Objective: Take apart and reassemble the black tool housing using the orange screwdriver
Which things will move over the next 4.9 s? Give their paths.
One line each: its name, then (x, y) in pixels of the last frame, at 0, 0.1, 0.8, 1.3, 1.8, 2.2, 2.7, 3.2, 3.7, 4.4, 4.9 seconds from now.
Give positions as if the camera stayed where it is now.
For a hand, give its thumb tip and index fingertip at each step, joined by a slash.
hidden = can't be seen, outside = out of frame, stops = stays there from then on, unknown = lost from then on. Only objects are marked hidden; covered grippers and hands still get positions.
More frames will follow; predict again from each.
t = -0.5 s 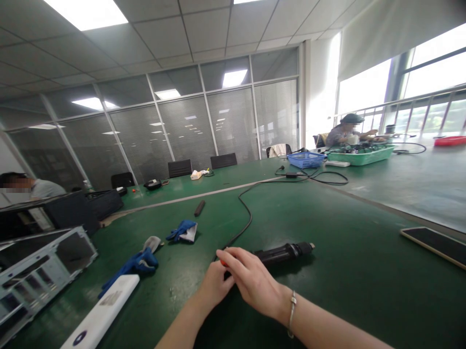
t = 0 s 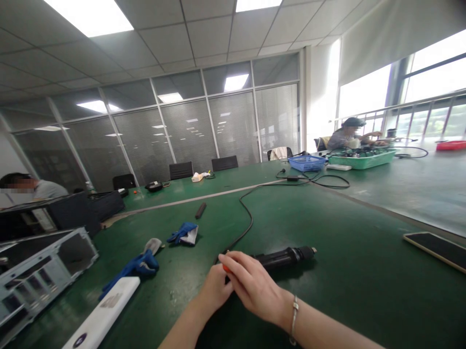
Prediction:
orange-handled screwdriver: (226, 269) (228, 269) (228, 271) (226, 269) (225, 267) (226, 274) (221, 309) (252, 316) (260, 295) stops
black corded electric tool body: (272, 260) (272, 260) (272, 260) (271, 260) (271, 260) (272, 261) (268, 262) (271, 260) (270, 262) (304, 233) (340, 220)
black housing cover half: (267, 259) (267, 258) (266, 259) (266, 259) (266, 259) (266, 260) (258, 262) (257, 262) (258, 263) (296, 230) (332, 216)
left hand: (235, 277)/(244, 271) (235, 276)/(244, 273) (235, 277)/(242, 273) (235, 277)/(243, 273) (236, 277)/(244, 272) (234, 277)/(243, 272) (238, 279)/(244, 261) (242, 281)/(245, 258) (242, 280)/(245, 257) (237, 279)/(242, 263) (241, 276)/(247, 270)
right hand: (234, 275)/(219, 258) (232, 275)/(220, 258) (234, 276)/(219, 259) (236, 276)/(220, 258) (235, 274)/(218, 256) (235, 277)/(217, 263) (236, 314)/(215, 302) (262, 308)/(246, 293) (272, 268)/(264, 253) (305, 234)/(305, 228) (338, 221)/(340, 218)

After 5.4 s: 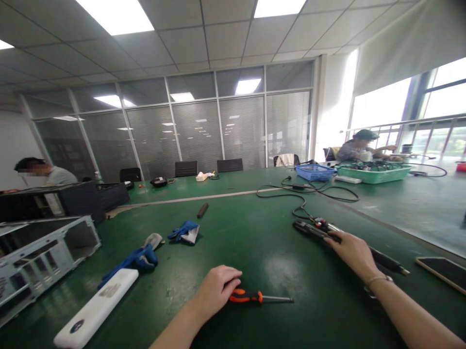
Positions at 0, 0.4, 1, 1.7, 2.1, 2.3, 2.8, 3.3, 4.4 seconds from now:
black corded electric tool body: (360, 246) (360, 246) (360, 246) (360, 246) (356, 242) (350, 240) (302, 242) (268, 259) (265, 259)
black housing cover half: (315, 231) (308, 235) (251, 264) (259, 281) stops
left hand: (240, 281)/(247, 276) (245, 288)/(250, 289) (237, 278)/(242, 263) (240, 295)/(242, 276) (241, 294)/(243, 276) (241, 293)/(243, 276) (241, 295)/(243, 276) (241, 297)/(243, 278) (241, 298)/(242, 271)
right hand: (327, 236)/(330, 233) (320, 244)/(320, 238) (266, 269)/(258, 259) (312, 237)/(312, 230) (357, 247)/(363, 249) (348, 244)/(354, 247) (306, 247)/(304, 240) (276, 266)/(267, 252) (275, 276)/(269, 263)

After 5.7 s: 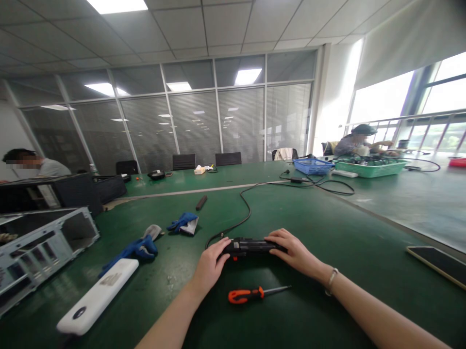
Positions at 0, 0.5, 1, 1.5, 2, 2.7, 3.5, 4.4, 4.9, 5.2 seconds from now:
orange-handled screwdriver: (258, 293) (258, 293) (258, 293) (258, 293) (258, 293) (258, 293) (258, 293) (258, 293) (252, 231) (254, 243)
black housing cover half: (253, 245) (252, 246) (252, 244) (251, 246) (251, 246) (250, 244) (250, 247) (251, 254) (245, 256) (243, 257)
left hand: (227, 254)/(232, 241) (226, 253)/(231, 243) (228, 253)/(232, 241) (231, 258)/(234, 241) (230, 258)/(233, 239) (231, 257)/(233, 239) (231, 259)/(234, 240) (236, 269)/(237, 247) stops
right hand: (272, 250)/(264, 240) (271, 250)/(262, 240) (271, 248)/(263, 239) (272, 251)/(263, 241) (269, 253)/(260, 240) (271, 250)/(261, 238) (271, 254)/(261, 241) (265, 267)/(258, 250) (248, 245)/(245, 223) (252, 252)/(253, 224)

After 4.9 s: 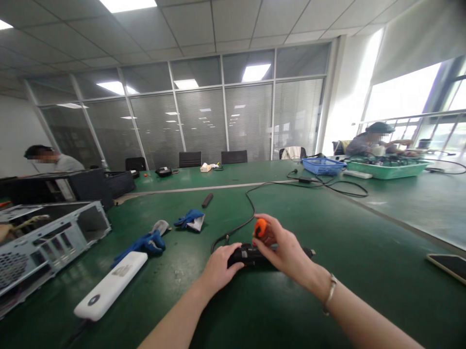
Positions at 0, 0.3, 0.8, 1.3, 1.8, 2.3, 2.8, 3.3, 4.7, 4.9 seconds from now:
orange-handled screwdriver: (261, 231) (263, 242) (253, 252) (250, 248) (250, 251) (250, 255) (248, 260) (251, 252) (250, 250) (250, 254)
black housing cover half: (252, 255) (250, 256) (244, 255) stops
right hand: (257, 245)/(254, 222) (261, 251)/(262, 223) (255, 261)/(243, 241) (259, 256)/(246, 235) (258, 259)/(245, 241) (256, 260)/(244, 242) (255, 261)/(242, 246) (257, 257)/(245, 243) stops

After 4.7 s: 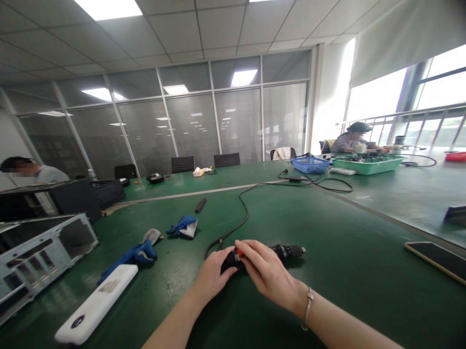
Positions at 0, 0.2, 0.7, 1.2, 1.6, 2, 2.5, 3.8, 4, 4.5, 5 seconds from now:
orange-handled screwdriver: (240, 253) (241, 258) (243, 254) (254, 244) (256, 238) (257, 238) (255, 237) (247, 246) stops
black housing cover half: (234, 259) (233, 258) (235, 259) (245, 261) (247, 261) (249, 261) (248, 261) (243, 263) stops
right hand: (248, 263)/(235, 244) (245, 263)/(234, 247) (246, 259)/(234, 244) (254, 252)/(252, 233) (256, 246)/(256, 226) (257, 247)/(256, 225) (257, 245)/(254, 223) (249, 253)/(239, 235) stops

